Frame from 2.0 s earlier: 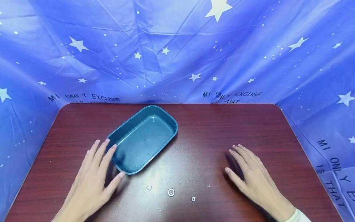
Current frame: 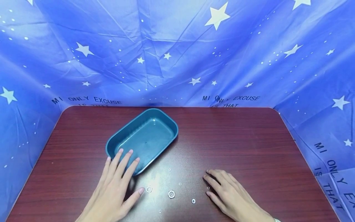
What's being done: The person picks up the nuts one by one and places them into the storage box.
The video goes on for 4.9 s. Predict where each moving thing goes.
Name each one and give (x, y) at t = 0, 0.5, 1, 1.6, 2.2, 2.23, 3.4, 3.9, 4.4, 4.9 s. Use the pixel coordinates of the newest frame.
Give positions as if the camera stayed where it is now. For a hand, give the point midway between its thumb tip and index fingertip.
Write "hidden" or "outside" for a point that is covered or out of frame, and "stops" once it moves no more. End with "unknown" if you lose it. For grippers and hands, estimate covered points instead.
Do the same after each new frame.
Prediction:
left hand: (146, 173) (144, 173) (138, 175) (134, 176) stops
right hand: (209, 184) (211, 188) (216, 194) (214, 193) (216, 178) (216, 177) (206, 164) (204, 162) (202, 158) (198, 152)

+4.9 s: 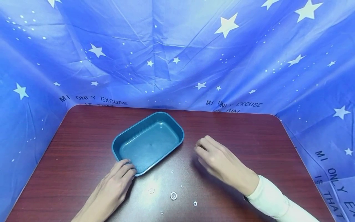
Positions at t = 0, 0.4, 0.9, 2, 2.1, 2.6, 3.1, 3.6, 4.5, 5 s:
right hand: (203, 154) (199, 152) (192, 149) (181, 145) (180, 144) (176, 144) (173, 142) (172, 141) (176, 136) (179, 126)

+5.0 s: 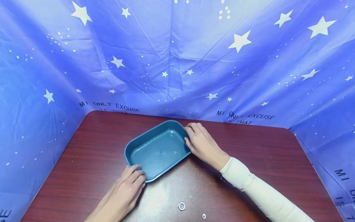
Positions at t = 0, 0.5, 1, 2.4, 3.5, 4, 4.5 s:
left hand: (150, 182) (150, 183) (150, 183) (150, 183) (157, 189) (161, 195) (163, 200)
right hand: (190, 134) (190, 132) (190, 132) (194, 136) (197, 139) stops

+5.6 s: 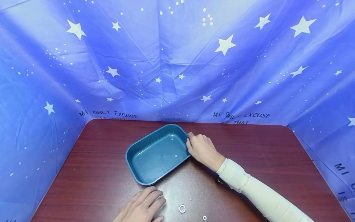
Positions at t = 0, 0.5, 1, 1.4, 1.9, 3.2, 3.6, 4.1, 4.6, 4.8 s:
left hand: (169, 209) (168, 209) (169, 209) (171, 216) (170, 219) (169, 215) (165, 205) (158, 191) (154, 181) (155, 178)

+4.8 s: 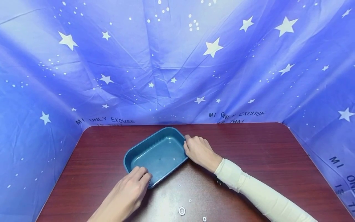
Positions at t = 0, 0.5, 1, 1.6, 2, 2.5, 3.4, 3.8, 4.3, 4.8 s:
left hand: (151, 181) (155, 173) (154, 168) (154, 164) (155, 161) (156, 159) (154, 159) (151, 156) (139, 148) (134, 151)
right hand: (191, 143) (191, 143) (192, 144) (192, 144) (192, 143) (191, 144) (195, 145) (197, 149) (199, 153) (202, 160)

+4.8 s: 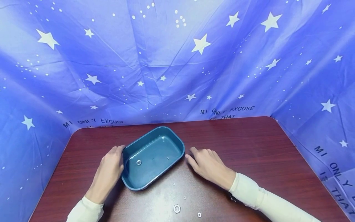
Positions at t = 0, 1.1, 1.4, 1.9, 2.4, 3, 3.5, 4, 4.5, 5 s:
right hand: (195, 157) (193, 172) (192, 173) (190, 178) (188, 180) (184, 189) (181, 196) (179, 204) (182, 210) (183, 211)

